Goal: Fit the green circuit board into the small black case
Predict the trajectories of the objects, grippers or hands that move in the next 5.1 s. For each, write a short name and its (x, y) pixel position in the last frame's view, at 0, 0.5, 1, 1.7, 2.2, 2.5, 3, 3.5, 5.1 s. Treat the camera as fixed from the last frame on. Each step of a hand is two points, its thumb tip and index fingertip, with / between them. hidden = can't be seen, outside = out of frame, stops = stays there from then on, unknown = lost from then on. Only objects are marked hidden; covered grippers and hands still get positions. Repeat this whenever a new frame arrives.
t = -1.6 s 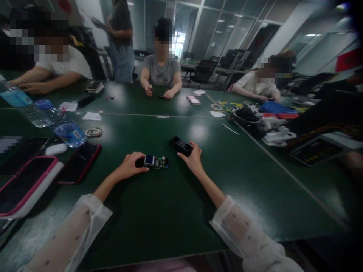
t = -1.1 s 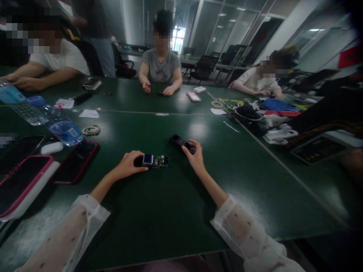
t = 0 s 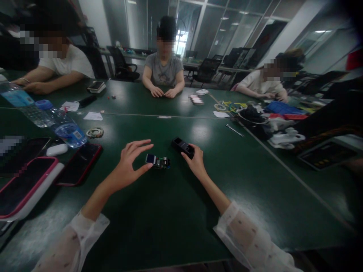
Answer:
small black case: (183, 147) (183, 148) (183, 148) (162, 158) (158, 160) stops
right hand: (183, 152)/(188, 145) (183, 153)/(188, 145) (183, 153)/(188, 145) (166, 167)/(168, 151) (165, 167)/(165, 150) (166, 167)/(165, 150) (164, 170)/(160, 155) stops

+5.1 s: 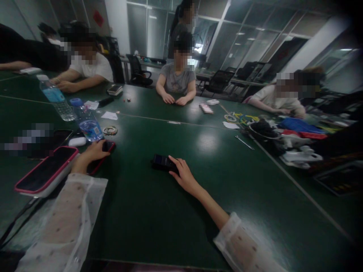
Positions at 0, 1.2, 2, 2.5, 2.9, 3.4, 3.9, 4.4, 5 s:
left hand: (110, 152)/(105, 140) (111, 143)/(97, 133) (113, 147)/(100, 137) (144, 141)/(146, 138) (158, 141)/(165, 141) (158, 140)/(164, 140) (158, 140)/(164, 140) (158, 140)/(164, 139) (164, 136)/(169, 137)
right hand: (172, 171)/(170, 156) (103, 153)/(103, 146) (117, 184)/(116, 168) (143, 188)/(134, 178) (118, 178)/(110, 170) (100, 165)/(95, 160) (99, 166)/(94, 162) (121, 175)/(112, 170) (115, 149)/(111, 144)

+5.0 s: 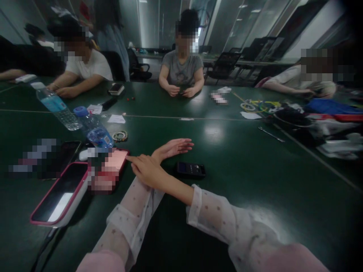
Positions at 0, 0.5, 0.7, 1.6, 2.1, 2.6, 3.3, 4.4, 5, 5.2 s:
small black case: (191, 169) (191, 169) (191, 169) (191, 169) (191, 169) (191, 169) (195, 167) (193, 161) stops
left hand: (185, 141)/(191, 141) (177, 137)/(183, 136) (177, 137)/(182, 136) (177, 137)/(181, 136) (177, 137)/(182, 136) (181, 141)/(185, 140) (196, 167)/(194, 156) (194, 168)/(190, 153) (192, 160)/(189, 152) (194, 164)/(190, 152)
right hand: (133, 165)/(127, 159) (126, 156)/(122, 152) (126, 157)/(121, 153) (122, 167)/(116, 165) (147, 169)/(138, 163) (200, 179)/(203, 159) (202, 176)/(204, 162) (200, 171)/(202, 155) stops

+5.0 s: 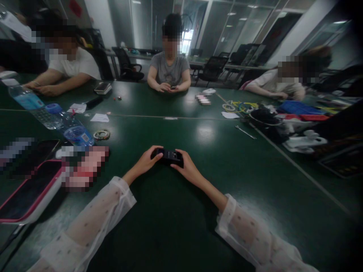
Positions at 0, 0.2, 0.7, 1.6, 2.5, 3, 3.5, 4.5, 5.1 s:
small black case: (168, 156) (168, 156) (172, 152) (193, 144) (170, 157) (168, 160) (167, 162) (165, 158) (165, 157)
left hand: (163, 154)/(163, 148) (165, 158)/(163, 147) (166, 163)/(163, 148) (164, 165)/(164, 149) (164, 170)/(160, 142) (164, 172)/(164, 147) (164, 172)/(165, 150) (162, 168)/(161, 146) (162, 165)/(159, 143)
right hand: (173, 165)/(175, 150) (173, 165)/(176, 150) (175, 161)/(180, 148) (195, 151)/(201, 146) (175, 166)/(178, 151) (174, 169)/(175, 155) (173, 169)/(173, 157) (171, 166)/(170, 153) (170, 164)/(171, 150)

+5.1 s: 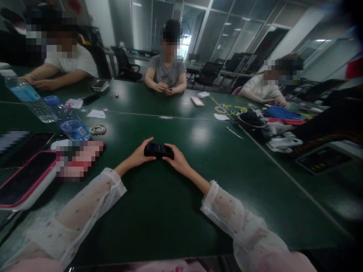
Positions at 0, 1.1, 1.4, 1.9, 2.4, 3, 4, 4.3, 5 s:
small black case: (159, 151) (172, 143) (172, 144) (164, 144) (157, 152) (158, 151) (160, 150) (160, 150) (179, 135)
right hand: (164, 157)/(164, 145) (173, 150)/(179, 138) (173, 149)/(178, 140) (168, 152)/(173, 137) (163, 159)/(162, 145) (163, 159)/(163, 145) (164, 157)/(165, 145) (164, 156)/(166, 145) (179, 143)/(187, 134)

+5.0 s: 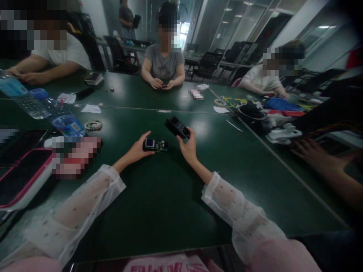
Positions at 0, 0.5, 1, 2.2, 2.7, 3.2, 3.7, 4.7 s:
small black case: (178, 128) (175, 134) (175, 134) (161, 139) (156, 144) (156, 144) (156, 145) (160, 143)
left hand: (154, 153)/(151, 131) (151, 152)/(150, 135) (152, 151)/(150, 140) (151, 151)/(149, 140) (151, 151)/(146, 130) (151, 151)/(148, 139) stops
right hand: (178, 137)/(186, 127) (177, 140)/(183, 130) (177, 140)/(183, 131) (165, 147)/(168, 134) (162, 153)/(163, 137) stops

